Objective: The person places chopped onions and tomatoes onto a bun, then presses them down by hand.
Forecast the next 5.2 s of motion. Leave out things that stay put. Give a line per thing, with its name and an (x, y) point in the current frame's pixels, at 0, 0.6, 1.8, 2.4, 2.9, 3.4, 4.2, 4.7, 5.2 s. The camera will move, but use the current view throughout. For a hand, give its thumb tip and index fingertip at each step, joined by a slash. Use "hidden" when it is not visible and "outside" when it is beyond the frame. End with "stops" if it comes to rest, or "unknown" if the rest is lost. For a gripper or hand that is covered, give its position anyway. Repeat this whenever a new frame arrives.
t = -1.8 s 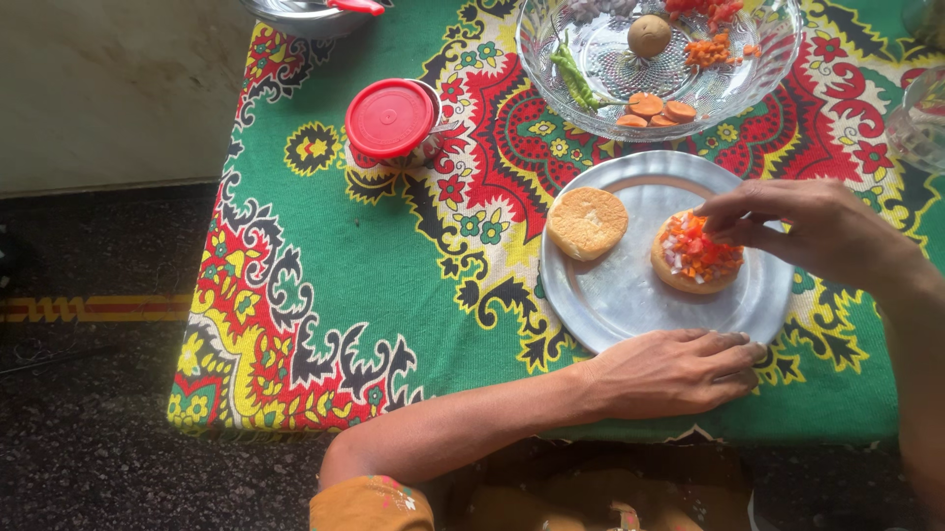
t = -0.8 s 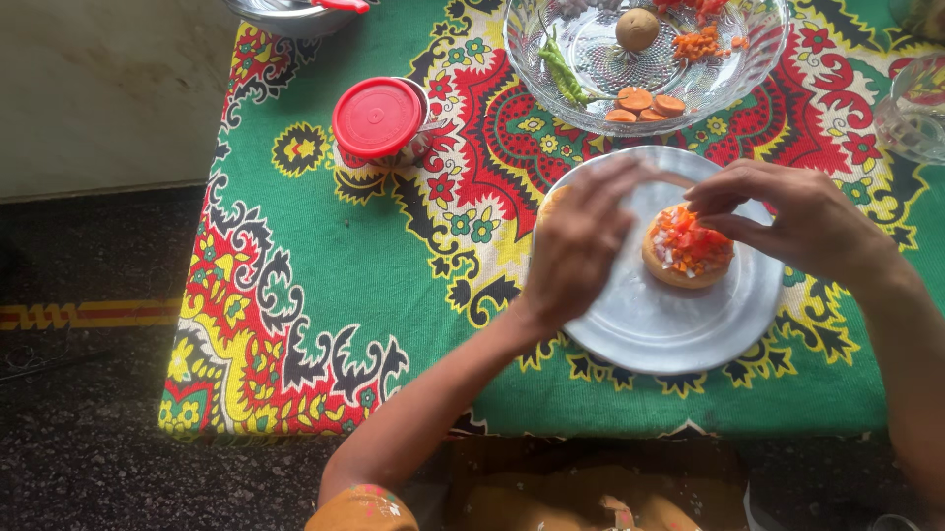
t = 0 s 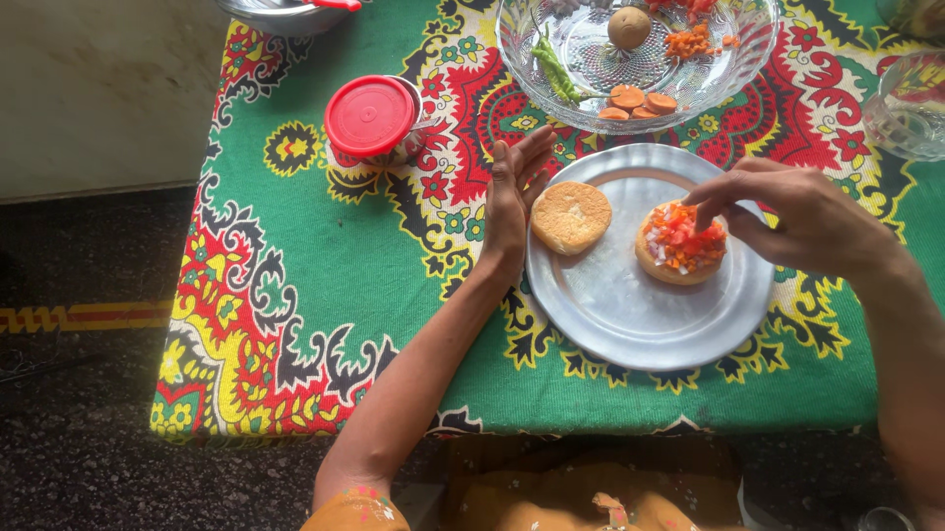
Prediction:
pinch of chopped tomato: hidden hidden outside outside outside outside (732, 221) (718, 232) (694, 256)
left hand: (493, 146)/(546, 128) (503, 148)/(551, 135) (517, 147)/(557, 136) (540, 146)/(575, 142) (544, 147)/(579, 143) (529, 150)/(572, 140) (531, 157)/(585, 161) (530, 169)/(584, 172) (527, 176)/(583, 179)
right hand: (722, 220)/(693, 199) (729, 217)/(698, 198) (730, 180)/(706, 162) (708, 7)/outside (698, 15)/(699, 11) (747, 0)/outside (752, 242)/(732, 226) (744, 259)/(729, 242) (724, 300)/(700, 273)

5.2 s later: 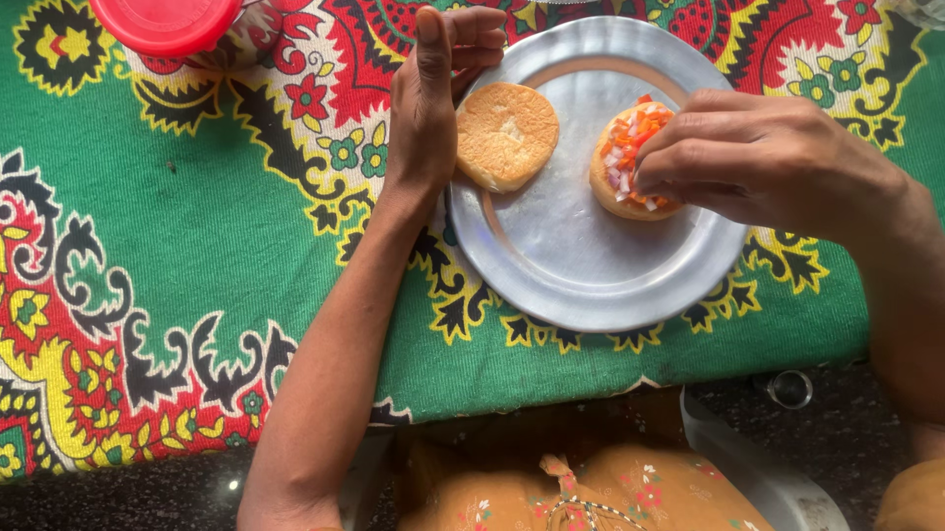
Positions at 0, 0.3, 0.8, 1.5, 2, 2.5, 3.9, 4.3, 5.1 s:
pinch of chopped tomato: (644, 165) (640, 164) (658, 143) stops
left hand: (415, 38)/(496, 25) (419, 40)/(497, 32) (420, 43)/(497, 35) (421, 42)/(498, 36) (421, 48)/(501, 38) (426, 43)/(503, 36) (425, 25)/(503, 23) outside/(499, 6) outside
right hand: (666, 208)/(644, 180) (661, 198)/(642, 169) (699, 141)/(674, 127) (642, 165)/(636, 143) (636, 175)/(623, 125) (695, 141)/(685, 138) (714, 179)/(699, 164) outside outside

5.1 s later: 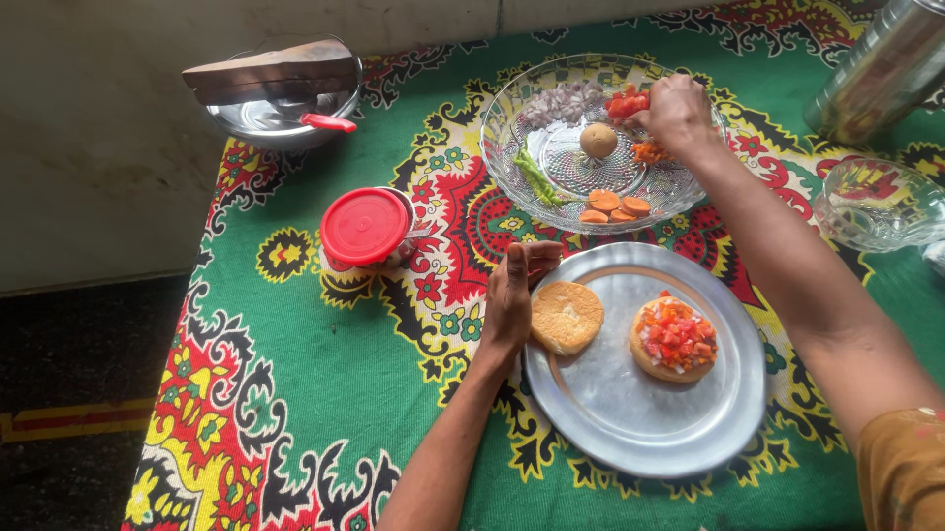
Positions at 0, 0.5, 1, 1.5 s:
pinch of chopped tomato: (635, 102) (635, 94) (629, 89) (663, 60)
left hand: (508, 249)/(555, 248) (511, 248)/(556, 246) (512, 248)/(557, 245) (525, 253)/(530, 229)
right hand: (628, 124)/(654, 115) (619, 117)/(644, 101) (639, 101)/(640, 91) (675, 54)/(675, 51)

